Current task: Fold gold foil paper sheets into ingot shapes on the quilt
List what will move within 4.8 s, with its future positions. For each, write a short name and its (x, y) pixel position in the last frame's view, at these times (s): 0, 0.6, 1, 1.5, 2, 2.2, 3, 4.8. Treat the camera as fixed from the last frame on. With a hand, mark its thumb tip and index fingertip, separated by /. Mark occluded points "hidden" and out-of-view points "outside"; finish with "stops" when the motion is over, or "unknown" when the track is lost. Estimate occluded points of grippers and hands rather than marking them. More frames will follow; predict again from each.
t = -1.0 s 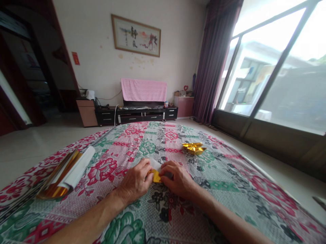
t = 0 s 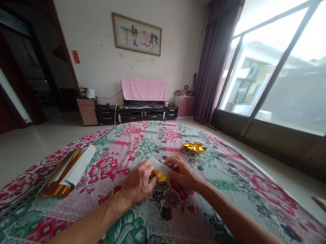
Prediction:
gold and white foil paper sheet: (159, 171) (158, 172) (158, 171) (157, 172) (158, 171) (159, 171) (159, 172) (160, 180)
left hand: (154, 175)/(154, 176) (154, 173)/(157, 176) (156, 176)/(156, 177) (156, 177)/(155, 177) (156, 176)/(155, 178) (156, 176)/(155, 178) (156, 177)/(157, 179) (150, 179)/(158, 183)
right hand: (173, 174)/(165, 166) (170, 187)/(163, 188) (172, 187)/(161, 184) (166, 182)/(163, 184) (167, 178)/(166, 184) (166, 177)/(168, 184) (165, 181)/(168, 185) (175, 189)/(165, 183)

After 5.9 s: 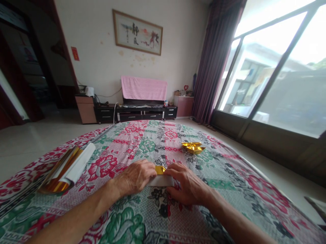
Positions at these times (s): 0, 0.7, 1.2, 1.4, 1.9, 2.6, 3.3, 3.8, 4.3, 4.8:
gold and white foil paper sheet: (160, 176) (160, 174) (158, 171) stops
left hand: (154, 176)/(155, 180) (159, 182)/(158, 185) (156, 180)/(158, 184) (154, 180)/(158, 185) (161, 181)/(157, 184) (160, 177)/(156, 180) (161, 177)/(157, 179) (155, 175)/(155, 180) (157, 177)/(154, 179) (158, 177)/(153, 180)
right hand: (172, 189)/(164, 178) (174, 191)/(166, 182) (176, 190)/(165, 186) (175, 190)/(165, 187) (175, 188)/(166, 188) (174, 186)/(166, 191) stops

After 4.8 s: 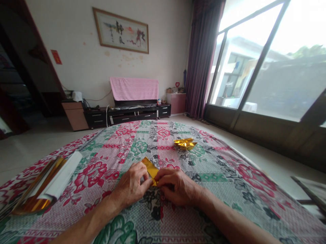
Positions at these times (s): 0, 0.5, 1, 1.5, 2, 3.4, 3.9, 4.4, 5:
gold and white foil paper sheet: (151, 171) (151, 170) (151, 172) (151, 172) (146, 173) (152, 175) (147, 176) (148, 176) (150, 179)
left hand: (150, 179)/(145, 182) (150, 179)/(146, 181) (147, 181)/(147, 182) (150, 181)/(149, 179) (132, 165)/(141, 162) (151, 180)/(157, 172) (140, 167)/(145, 167) (140, 170)/(143, 174) (140, 177)/(144, 178)
right hand: (166, 189)/(157, 192) (166, 190)/(154, 191) (165, 189)/(153, 190) (166, 189)/(154, 192) (160, 186)/(155, 191) (160, 182)/(157, 179) (160, 182)/(155, 183) (164, 172)/(158, 174) (160, 184)/(157, 175)

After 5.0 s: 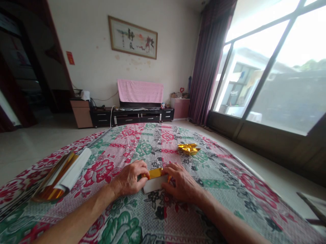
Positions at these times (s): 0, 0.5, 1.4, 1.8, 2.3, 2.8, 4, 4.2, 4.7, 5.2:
gold and white foil paper sheet: (155, 180) (155, 178) (154, 176) (155, 174) (154, 175) (154, 175) (154, 174) (155, 174) (155, 174) (157, 173)
left hand: (145, 177)/(148, 179) (146, 181)/(153, 182) (147, 181)/(152, 182) (147, 184)/(150, 184) (146, 180)/(148, 182) (146, 179)/(148, 183) (148, 179)/(149, 181) stops
right hand: (164, 185)/(162, 176) (165, 185)/(160, 178) (157, 190)/(151, 186) (158, 186)/(156, 190) (158, 180)/(156, 184) (158, 180)/(158, 184) (159, 178)/(160, 183) (159, 178)/(160, 183) (160, 178)/(159, 183) (168, 182)/(165, 183)

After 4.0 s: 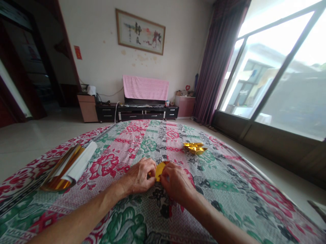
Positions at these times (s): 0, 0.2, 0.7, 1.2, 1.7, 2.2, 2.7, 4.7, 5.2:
left hand: (153, 176)/(154, 178) (153, 176)/(156, 177) (155, 176)/(157, 179) (154, 177)/(157, 179) (154, 176)/(157, 179) (153, 176)/(157, 179) (154, 177)/(156, 179) (150, 174)/(156, 180) (146, 173)/(157, 178)
right hand: (164, 175)/(165, 181) (164, 176)/(165, 181) (165, 176)/(164, 181) (174, 181)/(170, 182) (169, 178)/(172, 185) (170, 179)/(168, 181) (163, 182)/(155, 185) (173, 177)/(167, 176) (171, 184)/(166, 181)

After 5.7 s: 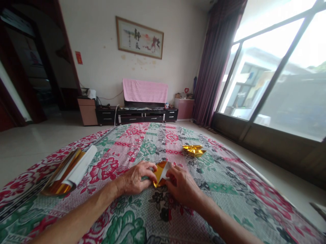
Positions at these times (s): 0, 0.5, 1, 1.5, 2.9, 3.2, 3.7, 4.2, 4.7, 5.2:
left hand: (150, 181)/(157, 184) (155, 178)/(158, 175) (157, 180)/(159, 184) (159, 182)/(160, 186) (151, 177)/(156, 180) (152, 177)/(155, 181) (149, 176)/(154, 180) (149, 175)/(156, 176) (153, 170)/(157, 171) (152, 166)/(157, 165)
right hand: (169, 181)/(169, 180) (168, 181)/(161, 183) (166, 182)/(162, 184) (167, 182)/(162, 184) (173, 171)/(169, 175) (173, 171)/(168, 164) (171, 170)/(166, 172) (170, 173)/(160, 171) (171, 173)/(165, 174) (168, 168)/(167, 173)

